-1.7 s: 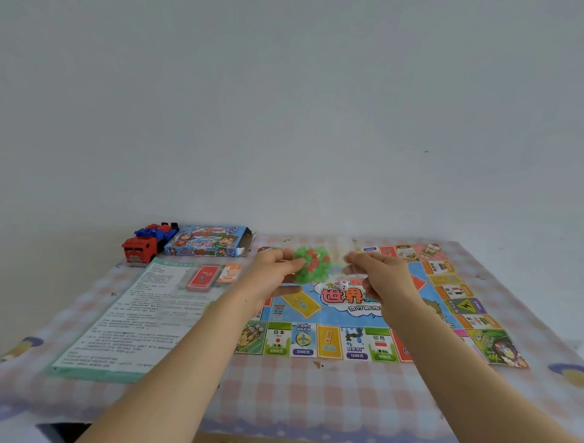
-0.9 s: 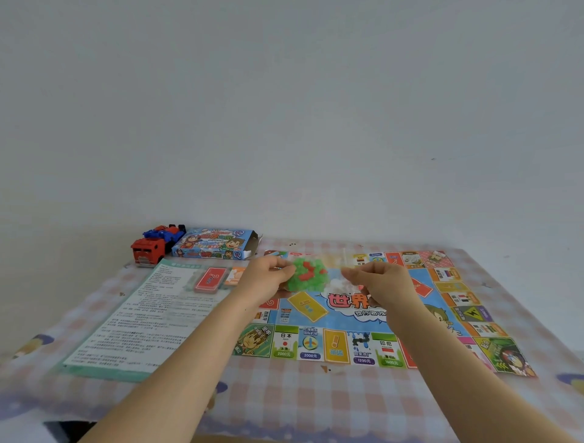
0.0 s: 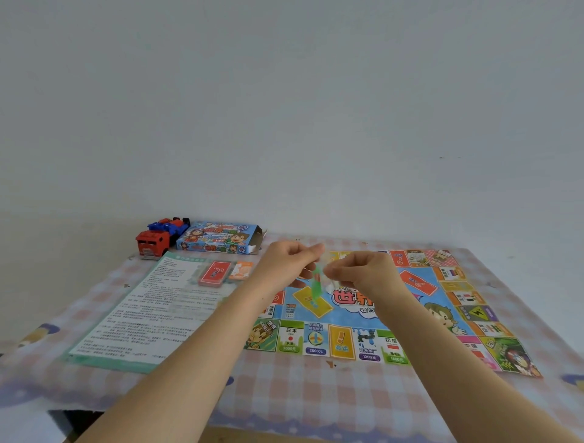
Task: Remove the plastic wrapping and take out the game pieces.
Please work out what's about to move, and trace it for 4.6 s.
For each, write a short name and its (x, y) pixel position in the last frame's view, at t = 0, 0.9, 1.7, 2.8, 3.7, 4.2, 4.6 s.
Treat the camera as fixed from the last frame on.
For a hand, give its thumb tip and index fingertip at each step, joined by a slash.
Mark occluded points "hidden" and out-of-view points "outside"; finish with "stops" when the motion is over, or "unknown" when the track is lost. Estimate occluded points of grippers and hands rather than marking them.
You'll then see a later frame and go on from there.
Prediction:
clear bag of green and red houses: (316, 283) (316, 286) (309, 270) (341, 272) (338, 277) stops
left hand: (322, 243)/(318, 259) (317, 258)/(319, 265) (295, 244)/(292, 248) (355, 274)/(350, 265) (349, 274)/(347, 270) stops
right hand: (324, 270)/(331, 272) (317, 268)/(328, 273) (339, 261)/(332, 253) (361, 275)/(364, 281) (352, 277)/(350, 275) (354, 280)/(352, 277) (363, 283)/(359, 286)

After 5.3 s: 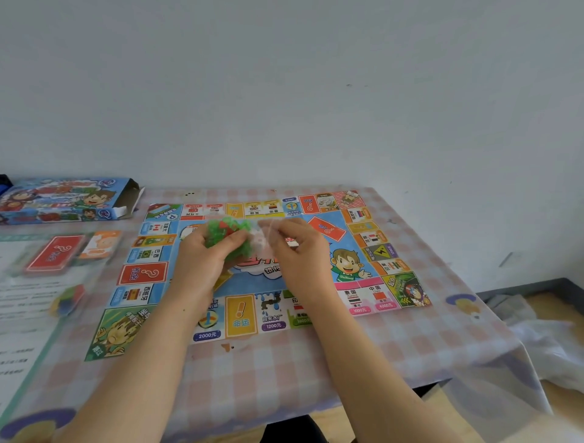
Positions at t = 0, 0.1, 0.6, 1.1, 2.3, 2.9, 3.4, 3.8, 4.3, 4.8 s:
clear bag of green and red houses: (235, 239) (234, 237) (230, 236) (233, 238) (299, 236) (303, 237) (304, 242) (300, 242) stops
small red house piece: hidden hidden (283, 224) hidden (399, 301) stops
left hand: (245, 230)/(243, 224) (242, 230)/(240, 223) (240, 226)/(237, 221) (241, 228)/(239, 221) (304, 228)/(304, 222) (308, 235)/(310, 222) (302, 225)/(312, 229) (305, 230)/(306, 225) (300, 227)/(300, 221) (303, 232)/(299, 222)
right hand: (270, 227)/(261, 221) (279, 222)/(273, 215) (286, 231)/(284, 213) (341, 244)/(335, 228) (397, 304)/(390, 294) (359, 220)/(352, 216) (318, 236)/(314, 232) (324, 233)/(317, 242) (308, 231)/(304, 230) (313, 221)/(305, 224)

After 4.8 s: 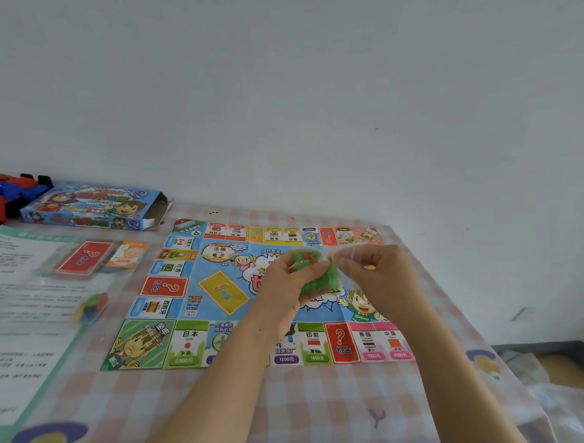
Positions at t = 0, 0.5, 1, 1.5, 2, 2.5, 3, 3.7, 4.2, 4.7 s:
clear bag of green and red houses: (319, 272) (314, 269) (304, 268) (305, 267) (310, 267) (336, 276) (343, 278) (339, 279) (340, 276) (314, 273)
small green house piece: hidden hidden hidden hidden (385, 255) (417, 321) (420, 323) (420, 323) hidden hidden
left hand: (326, 266)/(323, 255) (325, 268)/(320, 254) (318, 264)/(313, 252) (320, 265)/(314, 252) (316, 261)/(312, 251) (316, 264)/(312, 252) (316, 263)/(313, 251) (316, 263)/(314, 252) (313, 250)/(317, 250) (301, 240)/(307, 246)
right hand: (337, 256)/(329, 258) (335, 260)/(327, 261) (327, 265)/(326, 267) (333, 266)/(330, 264) (387, 264)/(388, 253) (416, 318)/(420, 316) (430, 321)/(423, 310) (422, 325)/(416, 320) (382, 270)/(381, 295) (344, 243)/(339, 250)

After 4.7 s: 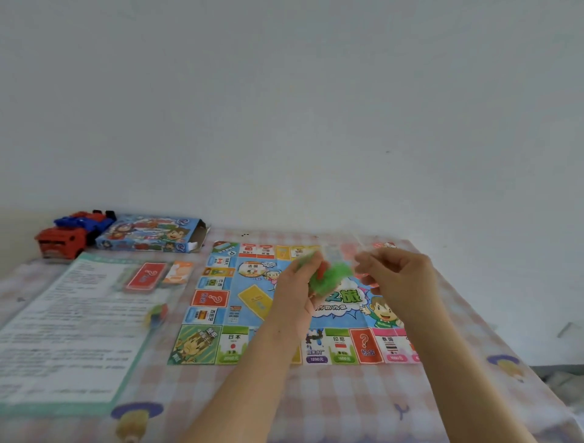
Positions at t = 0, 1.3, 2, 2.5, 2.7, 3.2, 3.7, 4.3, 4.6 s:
clear bag of green and red houses: (332, 272) (33, 318) (37, 338) (36, 348) stops
small clear bag of colored tokens: (156, 316) (156, 316) (156, 316) (156, 316) (157, 316) (157, 316) (156, 299) (219, 289) (260, 291)
left hand: (322, 254)/(328, 259) (113, 238)/(115, 244) (70, 281)/(67, 277) (115, 278)/(114, 272) (95, 290)/(93, 281) (117, 264)/(121, 255) (149, 264)/(156, 259) (226, 255)/(228, 259) (268, 266)/(270, 266)
right hand: (360, 254)/(356, 261) (152, 245)/(146, 256) (152, 301)/(155, 280) (136, 323)/(158, 293) (140, 323)/(153, 300) (167, 287)/(172, 284) (175, 280)/(171, 283) (239, 260)/(235, 268) (275, 273)/(276, 279)

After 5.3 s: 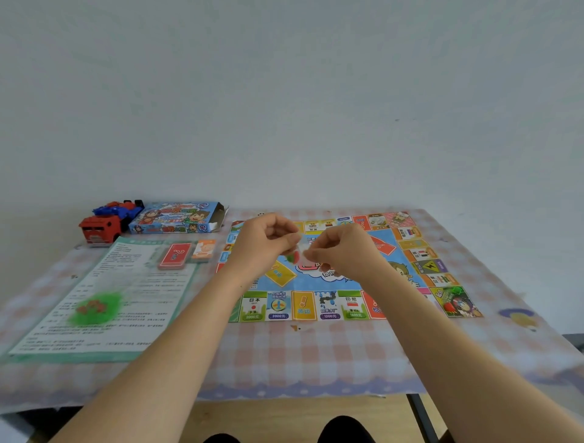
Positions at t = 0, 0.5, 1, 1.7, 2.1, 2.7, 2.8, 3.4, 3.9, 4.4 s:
small clear bag of colored tokens: (294, 254) (292, 255) (290, 255) (296, 263) (286, 267) (298, 263) (298, 266) (297, 267) (308, 262) (301, 260)
left hand: (298, 237)/(298, 232) (299, 233)/(296, 230) (293, 229)/(296, 239) (290, 239)/(288, 238) (291, 237)/(286, 230) (299, 241)/(294, 234) (299, 242)/(294, 234) (303, 243)/(297, 235) (307, 247)/(301, 235) (302, 241)/(300, 235)
right hand: (305, 252)/(311, 254) (300, 249)/(311, 252) (293, 252)/(306, 254) (300, 236)/(297, 243) (292, 244)/(290, 250) (307, 244)/(304, 256) (313, 244)/(308, 254) (305, 250)/(302, 260) (319, 246)/(316, 254) (314, 253)/(316, 243)

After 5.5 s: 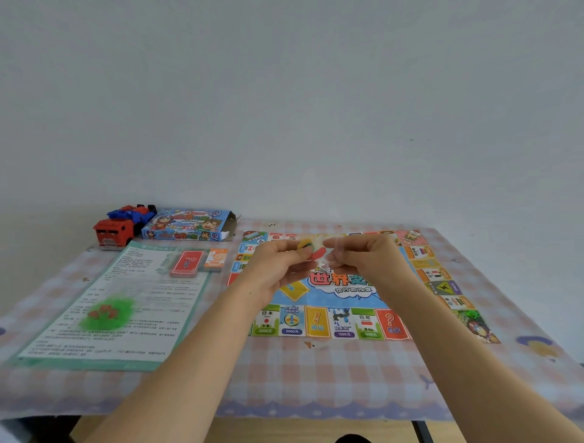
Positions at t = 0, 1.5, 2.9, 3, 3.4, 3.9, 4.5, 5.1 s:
small clear bag of colored tokens: (313, 249) (261, 228) (217, 218) (219, 217) (228, 218) (233, 218) (234, 219) (238, 217)
red player token: (318, 254) (272, 237) (247, 231) stops
left hand: (313, 250)/(314, 245) (270, 231)/(268, 228) (225, 219)/(221, 216) (221, 213)/(224, 215) (220, 210)/(229, 211) (231, 216)/(237, 216) (228, 212)/(231, 213) (233, 218)/(231, 213)
right hand: (335, 252)/(325, 242) (280, 235)/(280, 238) (259, 213)/(260, 216) (258, 204)/(256, 207) (248, 219)/(237, 215) (259, 217)/(246, 218) (251, 214)/(241, 213) (251, 213)/(242, 211)

